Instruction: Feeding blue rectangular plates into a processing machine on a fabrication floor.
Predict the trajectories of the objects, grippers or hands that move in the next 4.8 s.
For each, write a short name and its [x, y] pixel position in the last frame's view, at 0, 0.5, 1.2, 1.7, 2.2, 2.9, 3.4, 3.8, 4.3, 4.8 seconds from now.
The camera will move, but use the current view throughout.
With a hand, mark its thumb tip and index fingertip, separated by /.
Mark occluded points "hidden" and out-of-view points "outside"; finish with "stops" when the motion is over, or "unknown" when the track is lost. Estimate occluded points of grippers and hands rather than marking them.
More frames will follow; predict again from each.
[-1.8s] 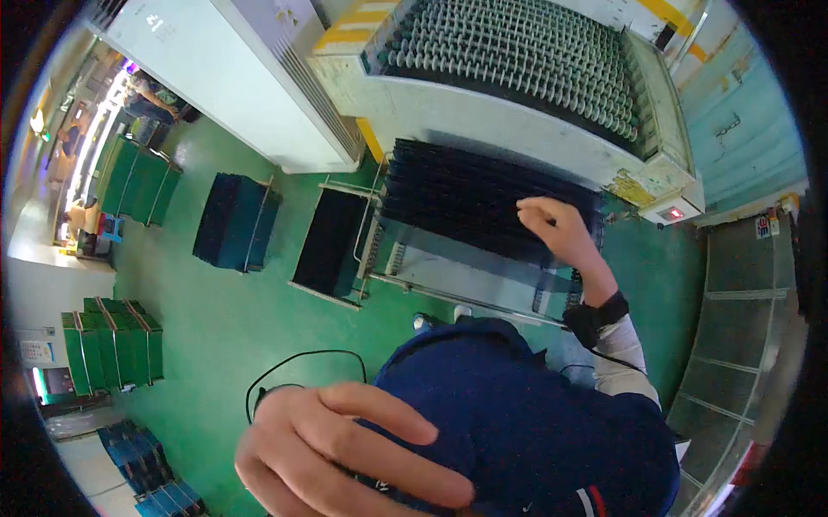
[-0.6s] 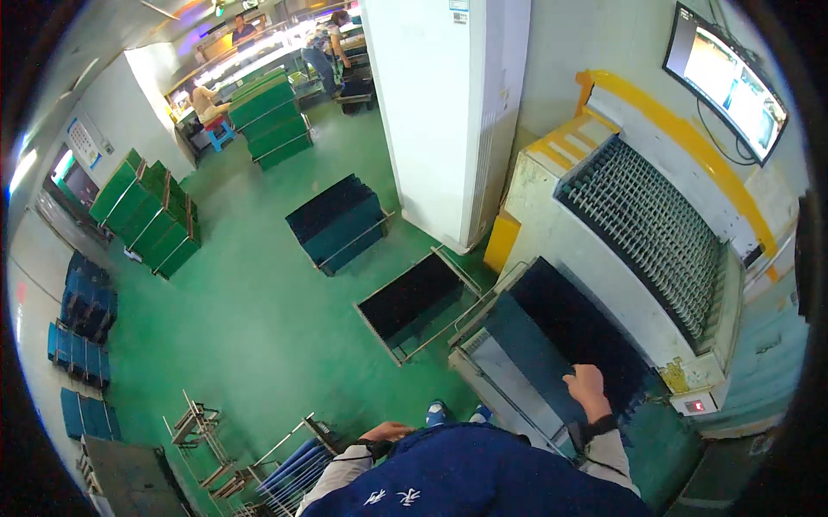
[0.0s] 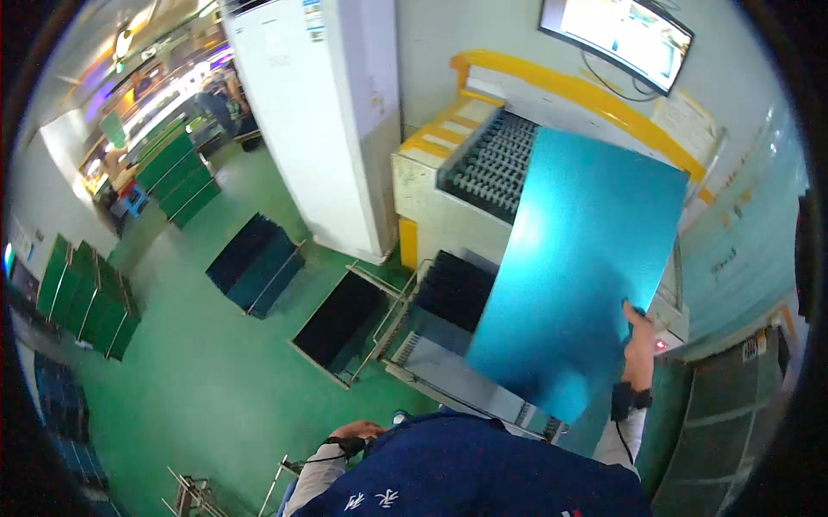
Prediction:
blue rectangular plate: [582, 265] [566, 205] [571, 173] [570, 161] stops
blue rectangular plate: [442, 333] [442, 333] [442, 333] [442, 333] [442, 333] [442, 333] [462, 345] [474, 348] [467, 346] [475, 340]
left hand: [382, 437]/[385, 433] [377, 436]/[380, 437] [374, 442]/[375, 443] [381, 429]/[381, 430] [378, 438]/[377, 437] [383, 439]/[385, 442] [377, 449]/[379, 449] [370, 456]/[374, 456] [369, 459]/[373, 458] [377, 451]/[380, 455]
right hand: [628, 307]/[627, 306] [588, 240]/[590, 237] [565, 193]/[564, 194] [556, 195]/[564, 187] [559, 190]/[567, 184] [512, 334]/[508, 326] [492, 352]/[493, 338] [492, 343]/[496, 340] [490, 346]/[497, 342] [505, 337]/[510, 326]

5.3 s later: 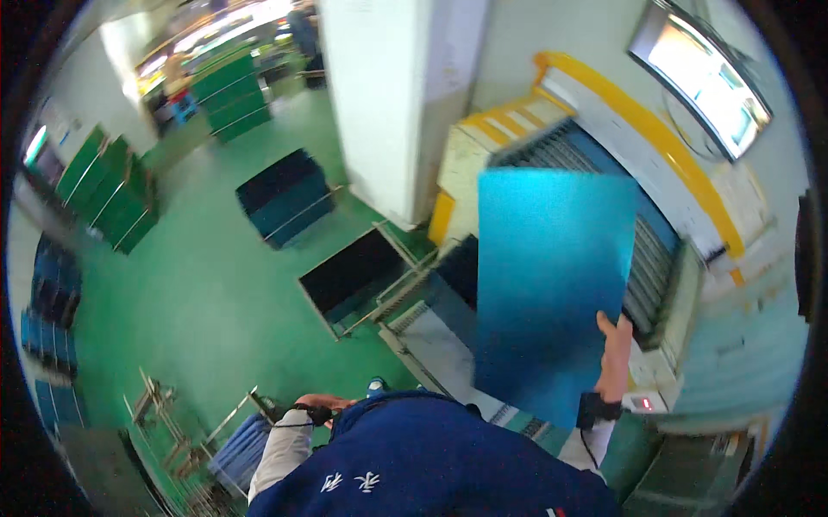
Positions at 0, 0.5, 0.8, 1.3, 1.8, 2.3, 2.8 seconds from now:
blue rectangular plate: [552, 287] [596, 240] [599, 233] [610, 219] stops
blue rectangular plate: hidden [498, 341] [498, 341] [498, 341] [498, 341] [477, 334] [468, 330]
right hand: [602, 314]/[605, 307] [615, 298]/[617, 299] [611, 271]/[609, 272] [604, 261]/[592, 258] [520, 315]/[514, 316] [490, 345]/[496, 336] [490, 342]/[497, 337]

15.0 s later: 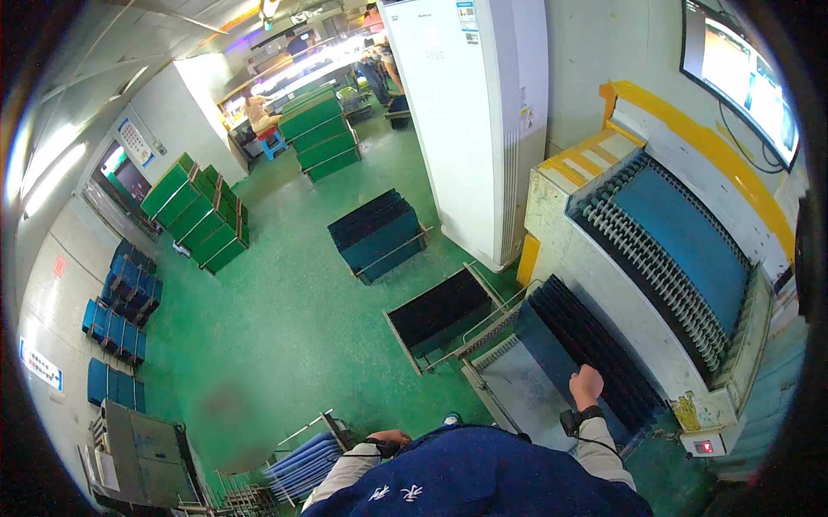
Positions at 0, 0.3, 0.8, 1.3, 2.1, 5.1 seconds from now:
blue rectangular plate: [554, 361] [554, 361] [553, 363] [553, 367] [630, 331] [682, 233]
blue rectangular plate: hidden hidden hidden hidden [543, 337] [567, 354]
right hand: [577, 376]/[583, 374] [577, 375]/[583, 374] [575, 375]/[582, 374] [576, 376]/[582, 375] [656, 363]/[661, 356] [578, 370]/[585, 363]

